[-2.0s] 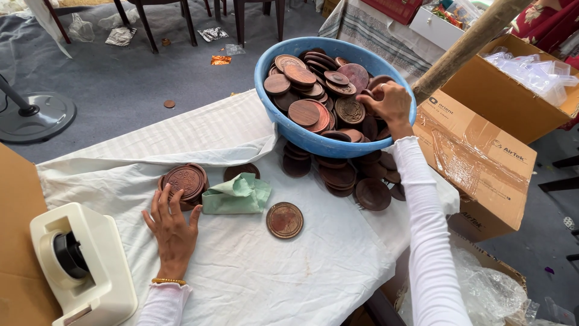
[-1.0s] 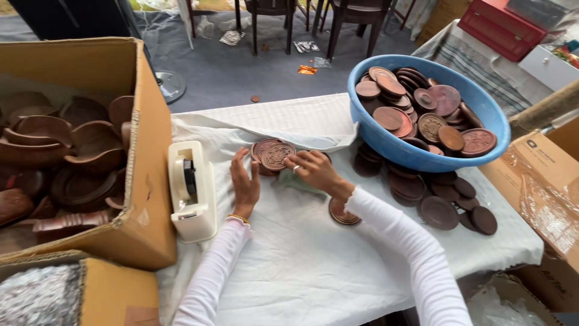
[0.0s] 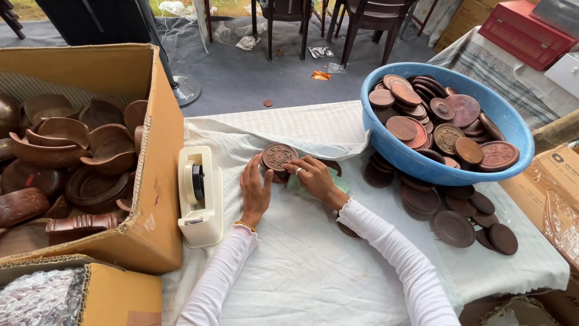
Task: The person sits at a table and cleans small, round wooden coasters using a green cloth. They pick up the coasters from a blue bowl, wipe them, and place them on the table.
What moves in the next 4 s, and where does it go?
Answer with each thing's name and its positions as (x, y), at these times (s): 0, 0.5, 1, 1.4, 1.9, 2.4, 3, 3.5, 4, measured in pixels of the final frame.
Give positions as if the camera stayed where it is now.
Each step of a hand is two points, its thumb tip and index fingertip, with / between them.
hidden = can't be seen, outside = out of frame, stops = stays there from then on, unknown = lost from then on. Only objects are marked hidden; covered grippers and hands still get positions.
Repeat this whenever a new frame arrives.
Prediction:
green cloth: (338, 182) (338, 182) (338, 182) (323, 181) (333, 148) (325, 137) (317, 131) stops
dark wooden coaster with floral carving: (332, 167) (332, 167) (320, 163) (320, 163) (347, 139) (330, 117) (334, 108) (326, 98) (330, 109)
left hand: (271, 170)/(259, 154) (271, 171)/(256, 154) (282, 181)/(279, 159) (280, 183)/(277, 159) (284, 181)/(278, 159) (284, 178)/(277, 158) (287, 176)/(278, 157) stops
right hand: (298, 173)/(285, 164) (288, 176)/(284, 162) (324, 163)/(328, 159) (324, 175)/(330, 155) (337, 140)/(341, 137) (329, 113)/(335, 110) (330, 103)/(338, 99) (324, 96)/(331, 94) (336, 102)/(339, 100)

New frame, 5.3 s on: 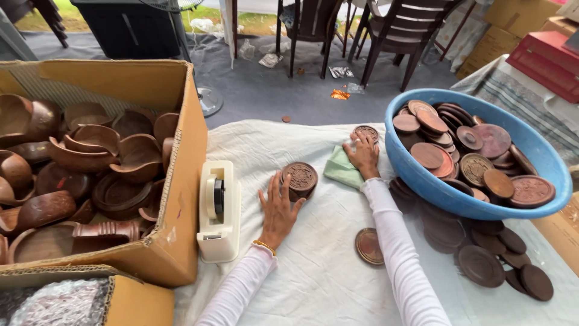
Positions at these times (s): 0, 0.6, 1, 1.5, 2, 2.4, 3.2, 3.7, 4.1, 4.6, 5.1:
carved brown wooden coaster: (299, 177) (299, 177) (296, 174) (315, 174) (316, 201) (309, 213) (348, 211) (297, 180) (302, 178) stops
carved brown wooden coaster: hidden hidden hidden (314, 179) (316, 205) (309, 217) (347, 216) (363, 211) stops
reddish carved wooden coaster: hidden hidden hidden (314, 184) (317, 210) (312, 221) (318, 217) stops
dark brown wooden coaster: hidden hidden hidden (315, 191) (316, 215) (315, 228) (323, 226) stops
left hand: (305, 199)/(288, 174) (301, 201)/(278, 172) (300, 201)/(277, 169) (299, 201)/(277, 168) (299, 202)/(278, 168) (288, 201)/(276, 169) (284, 192)/(280, 171) (286, 188)/(281, 170) (286, 184)/(278, 168) (422, 322)/outside outside
right hand: (343, 145)/(351, 135) (313, 165)/(307, 140) (305, 199)/(285, 167) (325, 199)/(301, 164) (326, 226)/(313, 196) (323, 236)/(302, 199) (348, 234)/(342, 196) (297, 195)/(294, 167) (303, 196)/(296, 157) (329, 182)/(326, 165) (348, 169)/(347, 166)

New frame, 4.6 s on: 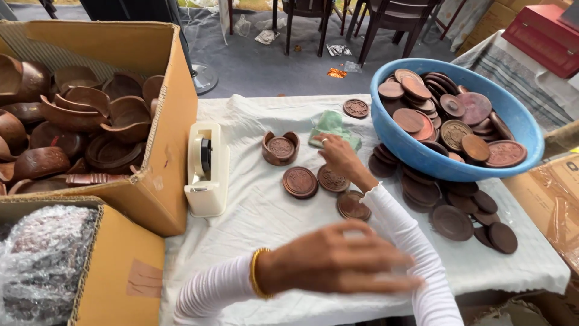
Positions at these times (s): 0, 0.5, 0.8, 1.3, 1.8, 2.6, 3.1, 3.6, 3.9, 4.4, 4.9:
green cloth: (331, 128) (328, 133) (334, 127) (360, 126) (331, 178) (318, 186) (322, 167) (323, 182) (318, 183) (328, 183) (321, 185)
reddish carved wooden coaster: (299, 181) (299, 181) (299, 181) (299, 181) (301, 172) (294, 174) (305, 167) (302, 171) stops
left hand: (387, 271)/(415, 276) outside outside outside (309, 185)/(298, 159) (295, 176)/(297, 165) (305, 175)/(302, 160) (302, 174)/(299, 162) (301, 179)/(298, 171) (305, 176)/(301, 164) (303, 178)/(302, 170)
right hand: (317, 154)/(313, 138) (337, 143)/(336, 140) (347, 131)/(348, 127) (376, 109)/(377, 108) (322, 164)/(335, 153) (300, 186)/(300, 157) (319, 156)/(316, 146) (313, 168)/(308, 152) (314, 169)/(309, 157) (316, 167)/(312, 156) (307, 177)/(301, 163)

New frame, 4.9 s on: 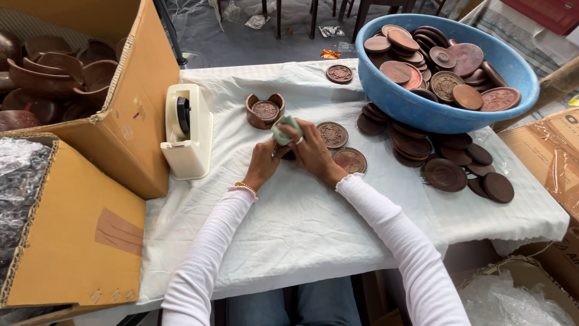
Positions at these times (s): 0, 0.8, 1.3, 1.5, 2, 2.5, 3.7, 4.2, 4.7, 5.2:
green cloth: (286, 129) (295, 130) (288, 129) (297, 130) (290, 128) (287, 134) (301, 126) (296, 124) (290, 128) (291, 137)
right hand: (288, 143)/(281, 128) (297, 134)/(294, 117) (289, 142)/(282, 123) (300, 132)/(298, 118) (290, 142)/(284, 124) (288, 146)/(275, 140) (305, 134)/(299, 120) (299, 134)/(295, 118) (290, 144)/(282, 127) (292, 146)/(280, 138)

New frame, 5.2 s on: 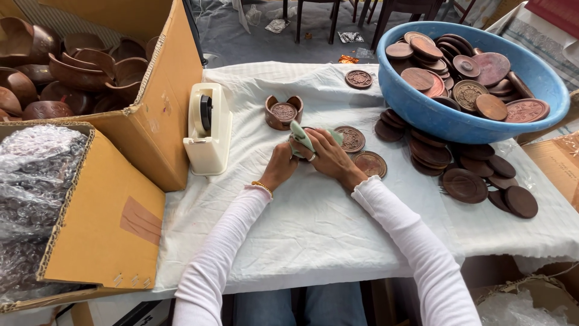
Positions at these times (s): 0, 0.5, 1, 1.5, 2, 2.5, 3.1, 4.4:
green cloth: (305, 139) (312, 131) (312, 129) (309, 128) (302, 137) (309, 127) (320, 115) (317, 115)
reddish carved wooden coaster: (298, 149) (301, 146) (299, 138) (299, 144) (297, 148) (302, 142) (295, 139) (297, 136)
left hand: (297, 153)/(298, 149) (300, 150)/(300, 141) (299, 145)/(300, 132) (299, 147)/(299, 138) (296, 153)/(295, 147) (301, 143)/(300, 134) (283, 126)/(298, 121) (301, 130)/(301, 120)
right hand: (305, 148)/(294, 139) (315, 141)/(309, 125) (313, 136)/(312, 121) (303, 147)/(304, 123) (303, 146)/(296, 131) (311, 139)/(307, 120) (300, 140)/(294, 116) (298, 143)/(295, 120)

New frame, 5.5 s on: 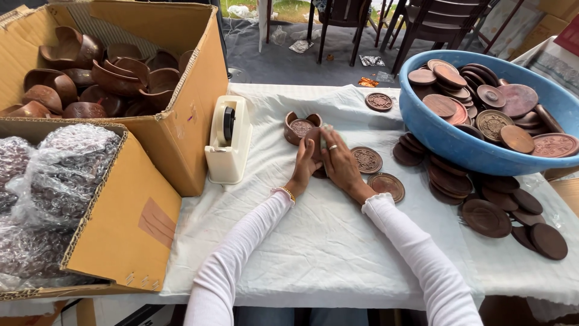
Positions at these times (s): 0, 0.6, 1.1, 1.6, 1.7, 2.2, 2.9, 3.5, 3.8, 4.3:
reddish carved wooden coaster: (313, 143) (312, 147) (309, 143) (309, 143) (309, 149) (307, 144) (310, 155) (310, 155) (314, 150) (319, 153)
left hand: (308, 140)/(314, 131) (308, 141)/(314, 131) (306, 141)/(309, 131) (304, 140)/(309, 132) (308, 141)/(312, 134) (306, 142)/(308, 133) (304, 140)/(316, 131) (303, 141)/(310, 133) (307, 144)/(314, 133) (323, 149)/(324, 135)
right hand: (324, 148)/(325, 126) (321, 152)/(319, 130) (318, 150)/(317, 128) (320, 149)/(321, 127) (314, 157)/(310, 134) (317, 156)/(314, 135) (316, 153)/(311, 131) (317, 153)/(315, 130) (323, 148)/(323, 126) (326, 152)/(328, 127)

